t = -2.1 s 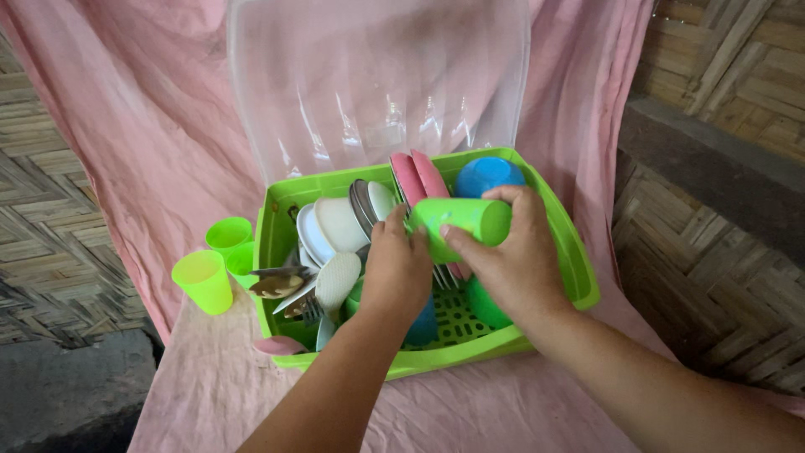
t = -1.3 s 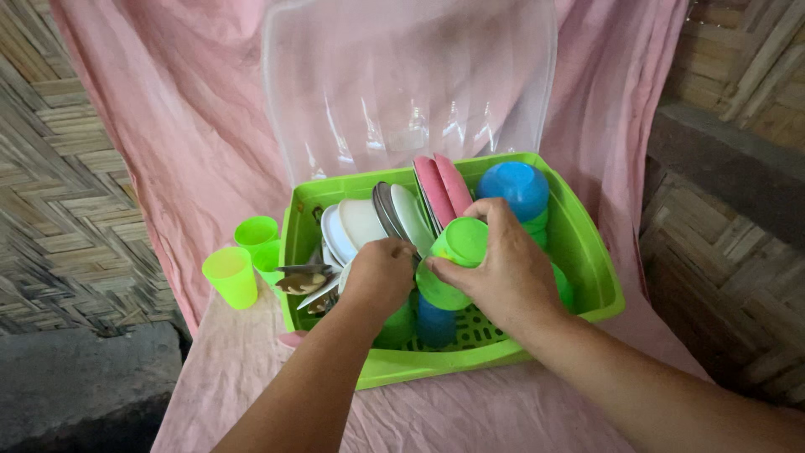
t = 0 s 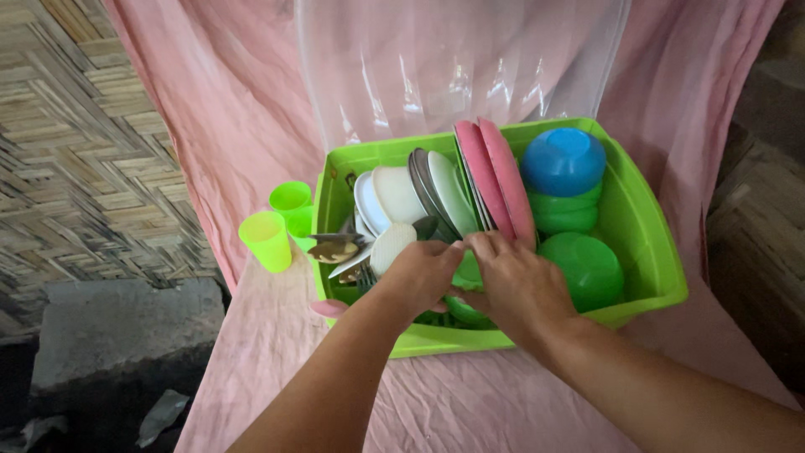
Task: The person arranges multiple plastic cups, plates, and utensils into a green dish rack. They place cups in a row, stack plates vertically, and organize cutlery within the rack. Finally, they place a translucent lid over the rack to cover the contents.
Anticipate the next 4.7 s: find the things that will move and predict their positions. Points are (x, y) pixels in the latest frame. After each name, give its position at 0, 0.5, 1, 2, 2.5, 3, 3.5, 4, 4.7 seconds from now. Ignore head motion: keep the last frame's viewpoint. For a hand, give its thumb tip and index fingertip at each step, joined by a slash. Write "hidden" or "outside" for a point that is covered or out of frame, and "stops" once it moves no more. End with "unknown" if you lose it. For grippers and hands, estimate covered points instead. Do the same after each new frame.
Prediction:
left hand: (458, 247)/(461, 265) (468, 293)/(461, 298) (450, 310)/(452, 309) (401, 188)/(408, 181) (259, 205)/(262, 195) (228, 265)/(222, 248) (247, 269)/(239, 255) (287, 302)/(293, 309) (272, 279)/(260, 260)
right hand: (460, 295)/(473, 244) (479, 302)/(477, 276) (499, 287)/(480, 269) (436, 251)/(418, 210) (314, 250)/(299, 236) (256, 269)/(249, 259) (263, 285)/(257, 273) (288, 314)/(284, 292) (272, 296)/(269, 278)

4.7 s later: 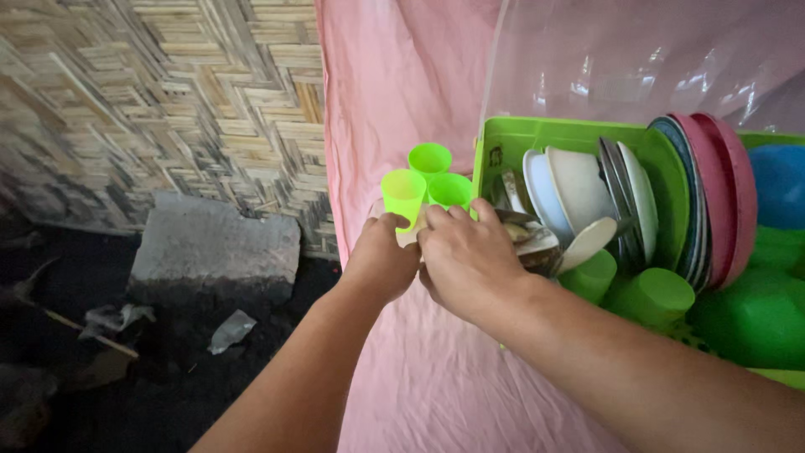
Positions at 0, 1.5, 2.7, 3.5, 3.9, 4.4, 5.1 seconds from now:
yellow-green plastic cup: (404, 199) (404, 199) (377, 219) (375, 231) (402, 230) (474, 232) (623, 232)
left hand: (414, 248)/(401, 224) (387, 231)/(374, 192) (376, 233)/(374, 212) (368, 164)/(394, 195) (391, 156)/(423, 191) (467, 185)/(487, 190) (640, 219)/(592, 213)
right hand: (428, 268)/(427, 249) (404, 228)/(400, 195) (378, 226)/(386, 214) (373, 188)/(385, 177) (402, 176)/(420, 170) (498, 176)/(518, 174) (697, 210)/(676, 218)

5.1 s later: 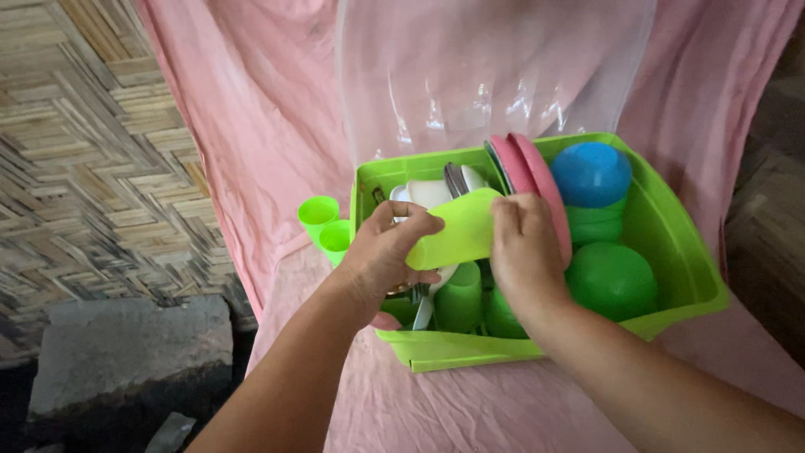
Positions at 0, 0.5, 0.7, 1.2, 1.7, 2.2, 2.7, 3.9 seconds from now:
yellow-green plastic cup: (453, 230) (521, 234) (544, 245) (567, 273) (563, 291) stops
left hand: (445, 217)/(427, 221) (510, 219)/(502, 213) (540, 226)/(527, 219) (588, 265)/(555, 247) (579, 291)/(561, 261) (572, 275)/(563, 259) (518, 283)/(518, 285) (515, 295)/(518, 292)
right hand: (505, 198)/(501, 208) (587, 217)/(583, 232) (608, 234)/(614, 234) (615, 276)/(622, 270) (592, 306)/(602, 283) (559, 313)/(579, 263) (555, 308)/(587, 276) (564, 310)/(597, 253)

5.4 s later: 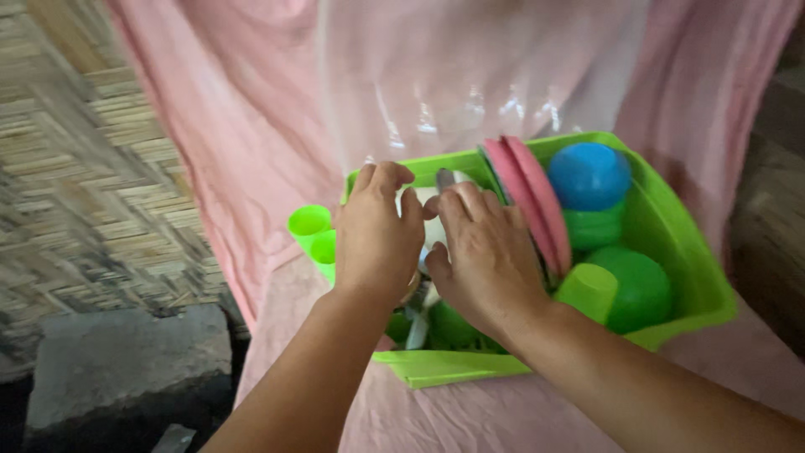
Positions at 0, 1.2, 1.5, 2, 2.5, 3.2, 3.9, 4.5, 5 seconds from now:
green plastic cup with print: (324, 254) (324, 254) (324, 254) (324, 254) (324, 254) (322, 261) (315, 291) (285, 287) (274, 268)
left hand: (407, 190)/(407, 177) (250, 259)/(251, 240) (260, 278)/(259, 255) (282, 287)/(279, 263) (290, 291)/(294, 260) (297, 300)/(305, 265) (311, 309)/(302, 279) (310, 297)/(286, 273) (256, 257)/(254, 253)
right hand: (439, 253)/(431, 214) (303, 278)/(288, 244) (306, 282)/(296, 249) (307, 278)/(299, 244) (321, 281)/(320, 260) (325, 292)/(333, 268) (321, 284)/(321, 275) (278, 263)/(294, 262) (257, 220)/(277, 229)

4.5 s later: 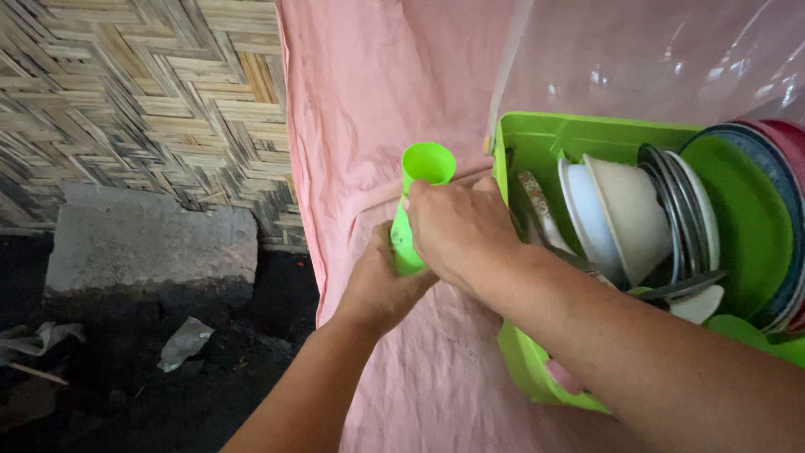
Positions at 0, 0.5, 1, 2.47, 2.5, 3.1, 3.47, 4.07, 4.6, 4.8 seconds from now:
green plastic cup with print: (406, 239) (419, 220) (470, 210) (790, 252) (800, 254) outside outside outside outside (787, 344)
left hand: (450, 266)/(406, 220) (419, 205)/(399, 193) (447, 174)/(444, 196) outside outside outside outside outside outside/(782, 277) outside/(759, 292)
right hand: (415, 210)/(429, 211) (429, 150)/(437, 167) (505, 126)/(499, 151) outside outside (802, 367)/outside (800, 382)/outside (783, 401)/outside (782, 400)/outside (767, 405)/outside

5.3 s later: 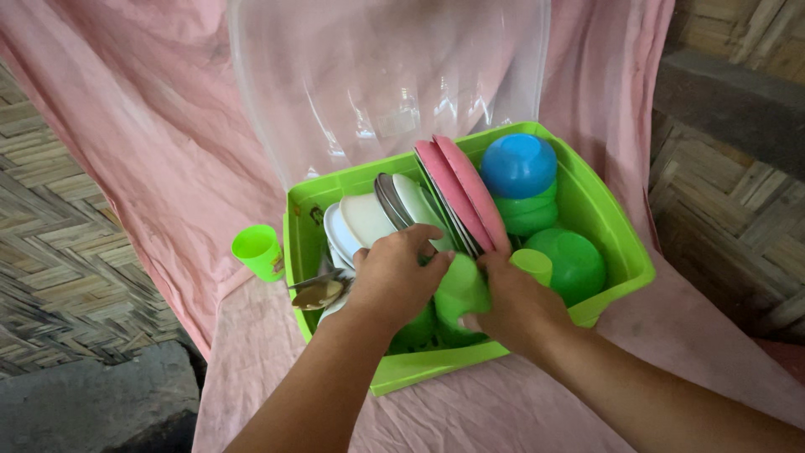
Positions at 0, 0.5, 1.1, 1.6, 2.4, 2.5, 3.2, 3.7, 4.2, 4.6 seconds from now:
left hand: (450, 258)/(440, 237) (425, 231)/(419, 214) (315, 230)/(312, 217) (230, 265)/(223, 253) (208, 301)/(204, 288) (209, 305)/(205, 290) (229, 302)/(199, 268) (239, 303)/(215, 265) (244, 300)/(220, 264) (242, 302)/(223, 267)
right hand: (466, 326)/(480, 265) (483, 275)/(473, 240) (344, 262)/(331, 233) (255, 288)/(240, 273) (241, 320)/(239, 299) (243, 322)/(239, 298) (255, 307)/(247, 277) (264, 309)/(258, 281) (271, 310)/(270, 284) (278, 306)/(279, 281)

